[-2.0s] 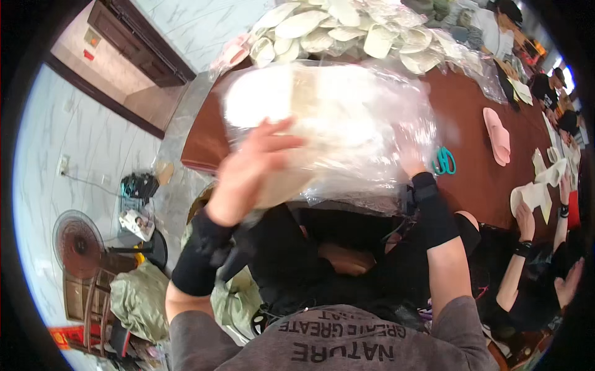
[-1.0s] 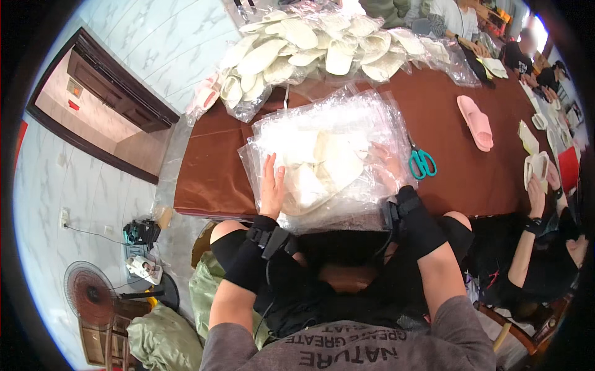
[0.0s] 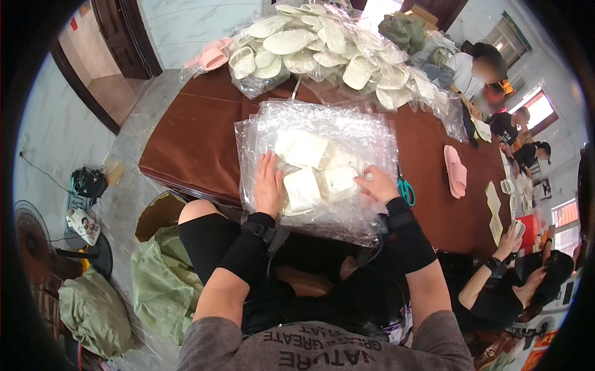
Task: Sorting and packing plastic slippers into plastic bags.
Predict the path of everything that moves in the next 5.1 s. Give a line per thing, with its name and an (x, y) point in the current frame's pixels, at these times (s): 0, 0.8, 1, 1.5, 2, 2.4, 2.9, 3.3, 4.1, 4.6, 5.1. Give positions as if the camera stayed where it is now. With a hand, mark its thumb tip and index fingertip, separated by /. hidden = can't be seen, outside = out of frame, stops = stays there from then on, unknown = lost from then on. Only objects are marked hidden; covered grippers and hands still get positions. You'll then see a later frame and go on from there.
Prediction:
white slide slipper: (318, 188) (318, 188) (318, 188) (318, 188) (318, 188) (318, 188) (321, 188) (346, 178) (336, 192) (323, 181) (317, 181)
white slide slipper: (314, 153) (314, 153) (314, 153) (314, 153) (314, 153) (314, 153) (314, 146) (348, 140) (332, 151) (317, 142) (318, 144)
clear plastic bag: (321, 174) (317, 176) (317, 176) (317, 176) (317, 176) (335, 176) (333, 173) (342, 176) (328, 175) (323, 166) (322, 166)
left hand: (280, 171)/(275, 156) (279, 172)/(274, 156) (284, 171)/(279, 156) (282, 173)/(279, 158) (284, 172)/(283, 158) (283, 171)/(281, 157) (284, 173)/(280, 158) (285, 173)/(277, 155) (264, 131)/(267, 131) (258, 118)/(259, 107) (259, 143)/(261, 128)
right hand: (360, 179)/(365, 178) (370, 178)/(372, 159) (366, 178)/(370, 169) (426, 147)/(421, 145) (390, 167)/(390, 151) (405, 167)/(400, 164) (351, 179)/(357, 161) (383, 167)/(385, 158) (368, 177)/(367, 167) (353, 167)/(356, 155) (348, 165)/(350, 156)

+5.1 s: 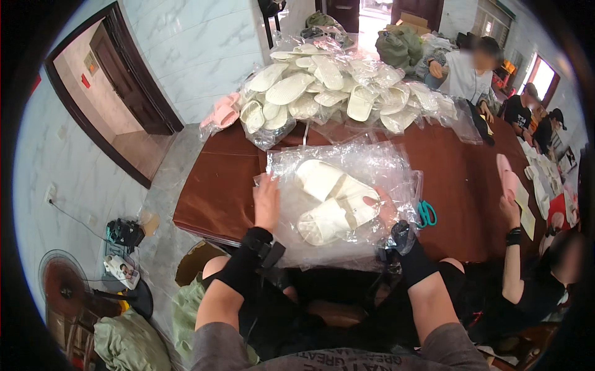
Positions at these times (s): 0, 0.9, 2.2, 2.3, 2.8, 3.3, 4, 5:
white slide slipper: (337, 219) (357, 212) (383, 226) (380, 224) (379, 224) (375, 231) stops
white slide slipper: (333, 183) (361, 144) (377, 189) stops
clear plastic bag: (339, 204) (304, 190) (324, 204) stops
teal-handled scissors: (426, 211) (426, 211) (426, 211) (426, 211) (420, 226) (423, 236) (401, 221) (432, 228)
left hand: (278, 191)/(277, 178) (311, 217)/(304, 193) (367, 226)/(369, 216) (384, 222)/(382, 212) (371, 212)/(369, 205) (373, 212)/(374, 205) (376, 214)/(376, 210) (336, 213)/(340, 211)
right hand: (365, 198)/(365, 188) (422, 180)/(425, 173) (404, 211)/(414, 211) (401, 211)/(410, 210) (421, 214)/(424, 211) (422, 242)/(428, 231) (395, 229)/(400, 211) (380, 240)/(383, 227)

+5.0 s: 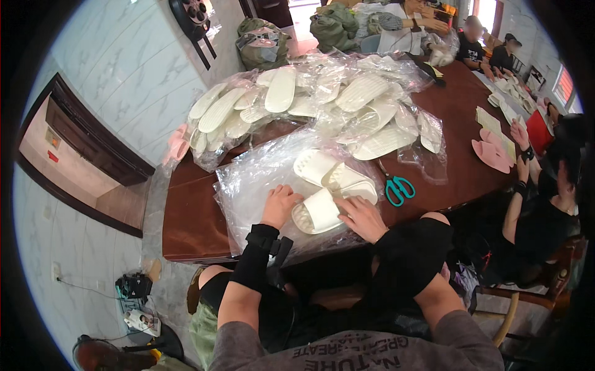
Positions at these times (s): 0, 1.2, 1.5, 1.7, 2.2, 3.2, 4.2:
white slide slipper: (330, 208) (339, 201) (326, 209) (331, 208) (355, 205) (370, 176) hidden
white slide slipper: (330, 173) (330, 173) (330, 173) (330, 173) (322, 173) (359, 160) hidden
clear plastic bag: (426, 147) (426, 147) (426, 147) (426, 147) (426, 147) (426, 147) (423, 117)
left hand: (295, 203)/(299, 200) (193, 280)/(193, 281) (201, 309)/(197, 310) (177, 284)/(171, 283) (296, 182)/(296, 174) (288, 195)/(280, 177) (303, 203)/(293, 186)
right hand: (343, 216)/(341, 202) (359, 210)/(358, 200) (341, 209)/(344, 204) (339, 203)/(342, 202) (368, 206)/(365, 200) (381, 205)/(389, 191) (441, 99)/(437, 92)

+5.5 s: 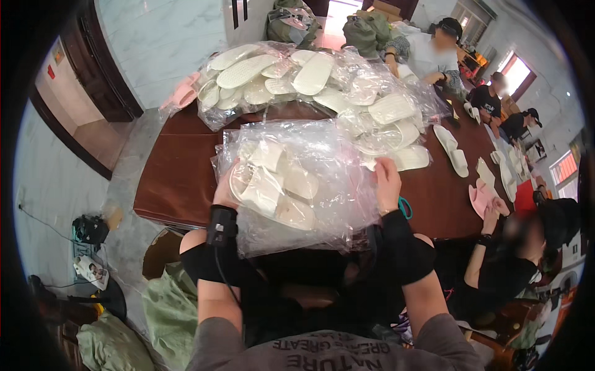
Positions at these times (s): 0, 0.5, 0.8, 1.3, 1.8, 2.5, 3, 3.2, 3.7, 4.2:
teal-handled scissors: (404, 206) (404, 206) (404, 206) (404, 206) (404, 206) (404, 206) (404, 206) (404, 206) (395, 206) (393, 204)
white slide slipper: (271, 199) (273, 204) (287, 211) (296, 211) (316, 209) (470, 181) (310, 209) stops
white slide slipper: (281, 168) (279, 170) (287, 174) (291, 174) (318, 167) (437, 154) (302, 166) stops
left hand: (234, 160)/(252, 158) (238, 169)/(239, 162) (237, 184)/(234, 169) (249, 189)/(247, 173) (249, 189)/(247, 174) (264, 194)/(248, 173) (266, 193)/(250, 172) (260, 194)/(244, 173) (281, 194)/(283, 191) (265, 210)/(270, 203)
right hand: (375, 165)/(375, 159) (354, 200)/(358, 183) (381, 171)/(377, 163) (319, 193)/(323, 184) (345, 193)/(348, 174) (484, 193)/(485, 186) (355, 186)/(358, 176) (371, 185)/(373, 178) (402, 206)/(403, 200) (393, 209)/(395, 199)

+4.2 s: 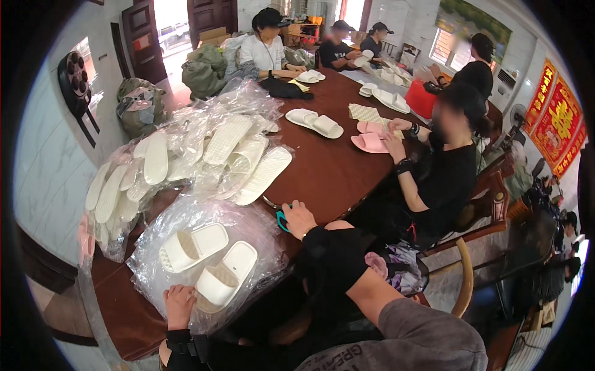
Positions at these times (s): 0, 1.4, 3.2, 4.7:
teal-handled scissors: (282, 217) (201, 272) (287, 209) (289, 209)
white slide slipper: (225, 276) (225, 276) (225, 276) (250, 282)
white slide slipper: (193, 248) (193, 248) (193, 248) (211, 257)
left hand: (194, 300)/(192, 292) (170, 277)/(168, 277) outside (190, 260)/(185, 249)
right hand: (288, 219)/(284, 209) (214, 277)/(197, 262) (291, 213)/(286, 205) (248, 277)/(246, 270)

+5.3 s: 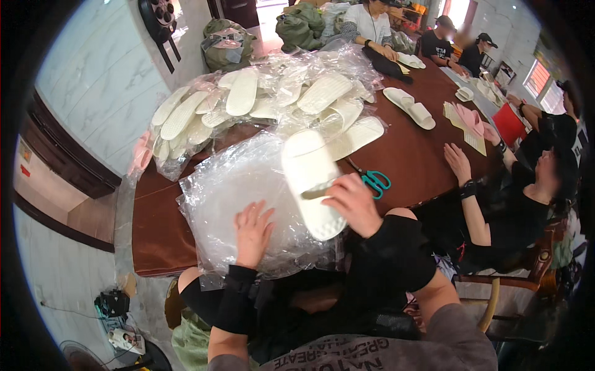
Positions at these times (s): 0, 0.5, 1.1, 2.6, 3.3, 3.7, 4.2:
white slide slipper: (313, 185) (395, 142) (395, 142) (395, 142) (395, 142) (395, 142) hidden
white slide slipper: (311, 176) (393, 138) (393, 138) (393, 138) (393, 138) (393, 138) hidden
bagged pair of white slippers: (324, 95) (324, 95) (324, 95) (244, 160) (238, 212) (243, 209) (194, 196)
left hand: (277, 228)/(271, 210) (256, 211)/(242, 198) (265, 203)/(251, 190) (263, 204)/(248, 192) (230, 215)/(240, 200) (238, 212)/(250, 198) (243, 210)/(247, 198)
right hand: (327, 202)/(331, 195) (366, 132)/(362, 106) (317, 314)/(329, 265) (241, 23)/(226, 31) (310, 144)/(299, 121) (298, 269)/(267, 259) (186, 112)/(188, 119)

